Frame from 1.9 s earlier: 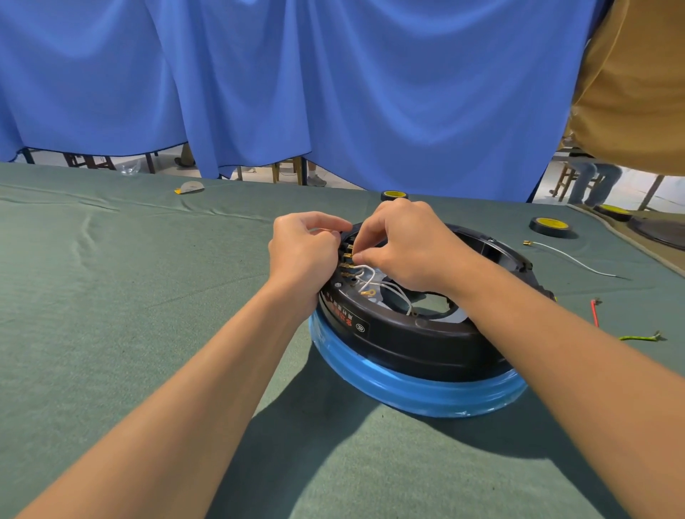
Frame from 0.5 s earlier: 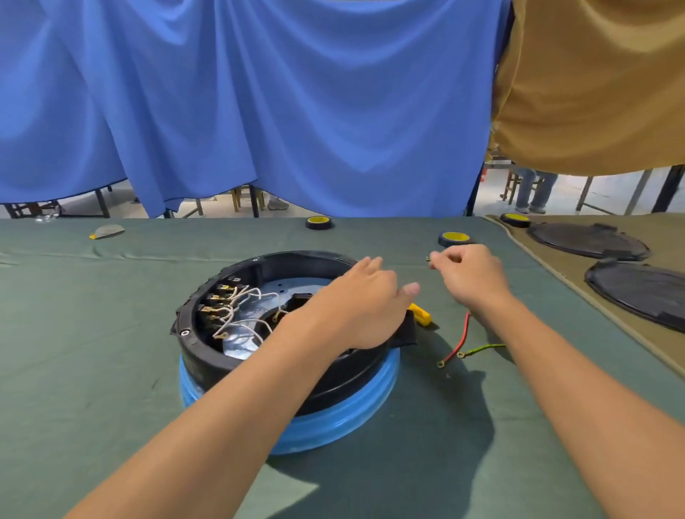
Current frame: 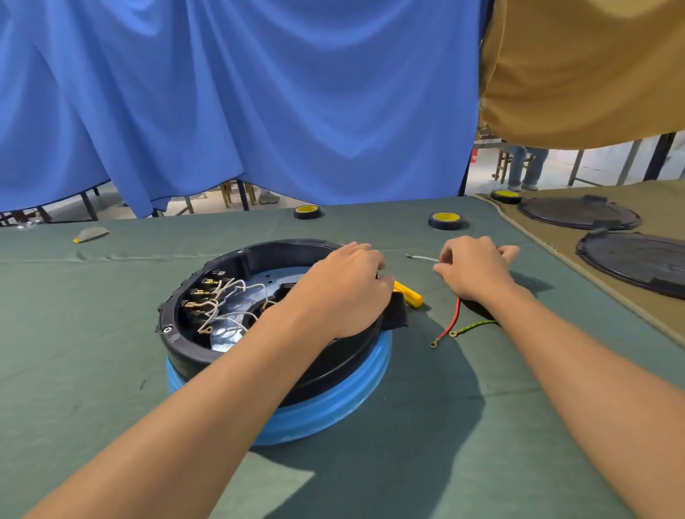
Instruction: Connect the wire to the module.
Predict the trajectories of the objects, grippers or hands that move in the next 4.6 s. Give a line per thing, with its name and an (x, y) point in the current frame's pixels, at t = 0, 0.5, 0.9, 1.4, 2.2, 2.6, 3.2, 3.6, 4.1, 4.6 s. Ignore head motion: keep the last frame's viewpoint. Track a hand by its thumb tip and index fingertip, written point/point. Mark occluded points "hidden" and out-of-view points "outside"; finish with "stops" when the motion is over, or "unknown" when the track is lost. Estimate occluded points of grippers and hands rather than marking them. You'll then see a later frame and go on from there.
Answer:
white wire with brass terminals: (426, 258) (389, 231) (344, 231) (260, 227) (260, 280) (255, 281) stops
left hand: (385, 267)/(381, 270) (336, 211)/(333, 207) (309, 218)/(314, 215) (258, 211)/(249, 212) (219, 262)/(217, 245) (217, 260)/(218, 246) (216, 259)/(219, 248) stops
right hand: (435, 258)/(440, 264) (403, 242)/(404, 232) (369, 242)/(363, 235) (263, 226)/(259, 231) (237, 265)/(235, 271) (234, 266)/(234, 269) (232, 266)/(232, 270) (227, 266)/(227, 271) (229, 266)/(229, 272) (224, 263)/(225, 270)

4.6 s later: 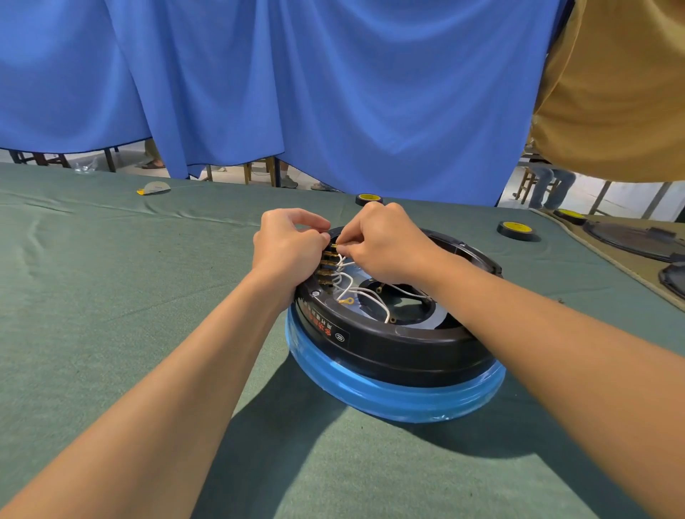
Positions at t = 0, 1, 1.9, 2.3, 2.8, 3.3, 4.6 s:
black and blue electric cooker body: (395, 324) (385, 307) (407, 300) (407, 301) (404, 299) (404, 299) (392, 300)
white wire with brass terminals: (349, 263) (357, 247) stops
red wire: hidden hidden (575, 338) (571, 336) (574, 299) (579, 246) hidden
left hand: (325, 234)/(330, 224) (489, 266)/(480, 265) (517, 279)/(513, 280) (528, 282)/(519, 281) (551, 292)/(529, 298) (504, 248)/(503, 267) (447, 261)/(444, 262)
right hand: (336, 237)/(331, 244) (470, 235)/(460, 262) (566, 322)/(552, 319) (555, 320)/(561, 323) (550, 292)/(551, 296) (599, 247)/(591, 237) (489, 240)/(480, 240)

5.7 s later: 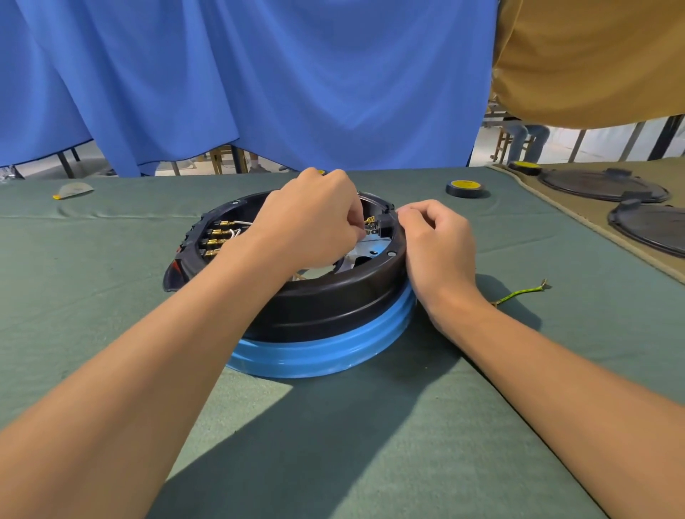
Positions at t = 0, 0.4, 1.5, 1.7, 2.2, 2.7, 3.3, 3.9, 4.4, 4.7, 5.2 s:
black and blue electric cooker body: (299, 284) (298, 284) (303, 278) (303, 277) (313, 274) stops
green-yellow wire: (519, 292) (519, 292) (519, 292) (519, 292) (519, 292) (519, 292) (527, 307) (525, 302) (482, 223) (468, 203) (453, 199)
left hand: (357, 226)/(361, 233) (364, 227)/(364, 233) (361, 230)/(358, 207) (362, 230)/(359, 201) (387, 194)/(363, 199) (438, 238)/(410, 220) (443, 234)/(420, 237) (452, 237)/(428, 236) (468, 213)/(447, 233) (438, 193)/(426, 212) (447, 196)/(452, 196)
right hand: (407, 209)/(393, 215) (407, 207)/(393, 215) (395, 213)/(391, 209) (395, 214)/(390, 210) (419, 194)/(410, 208) (500, 285)/(490, 283) (502, 302)/(499, 304) (495, 296)/(501, 299) (490, 229)/(474, 230) (495, 219)/(486, 212) (457, 200)/(462, 169)

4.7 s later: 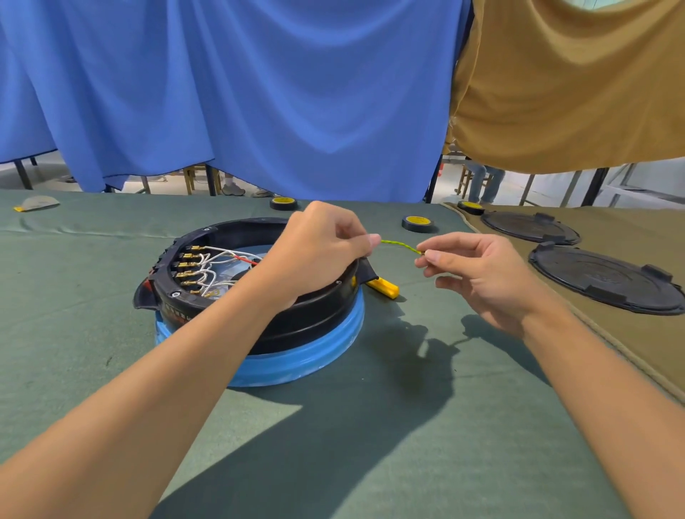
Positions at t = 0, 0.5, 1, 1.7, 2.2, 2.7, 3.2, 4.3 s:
green-yellow wire: (399, 244) (384, 241) (309, 231) hidden hidden (324, 256) hidden hidden
left hand: (379, 234)/(369, 248) (384, 237)/(389, 237) (305, 232)/(309, 238) (316, 248)/(319, 255) (317, 249)/(318, 256) (319, 249)/(320, 257) (315, 246)/(327, 249) (322, 249)/(321, 257)
right hand: (425, 256)/(417, 251) (393, 241)/(396, 217) (389, 244)/(381, 239) (347, 241)/(342, 239) stops

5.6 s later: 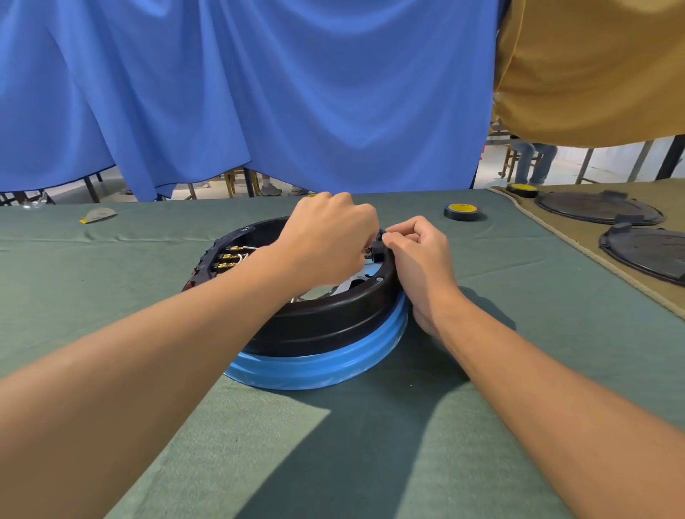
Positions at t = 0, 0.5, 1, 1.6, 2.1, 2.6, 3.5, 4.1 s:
black and blue electric cooker body: (300, 301) (300, 301) (299, 303) (306, 305) (295, 310) (288, 329) (297, 342) (297, 345)
white wire with brass terminals: hidden hidden hidden (334, 238) (353, 235) (310, 252) (302, 291) hidden
left hand: (351, 239)/(362, 245) (365, 244)/(366, 248) (354, 241)/(362, 247) (353, 202)/(345, 206) (351, 230)/(353, 239) (316, 211)/(322, 209) (316, 262)/(313, 266) (324, 256)/(332, 257)
right hand: (388, 238)/(384, 236) (387, 234)/(383, 234) (389, 233)/(385, 231) (387, 234)/(383, 234) (377, 231)/(367, 236) (355, 252)/(350, 238) (344, 253)/(328, 238) (343, 253)/(329, 237)

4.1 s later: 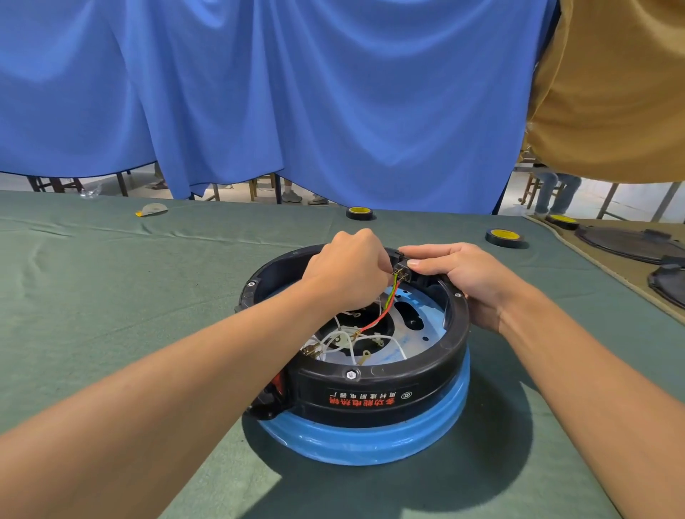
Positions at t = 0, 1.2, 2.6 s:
black and blue electric cooker body: (356, 353) (355, 354) (352, 298)
left hand: (389, 271)/(394, 272) (386, 276)/(376, 272) (446, 322)/(411, 295)
right hand: (408, 270)/(394, 253) (410, 271)/(394, 253) (429, 234)/(420, 238)

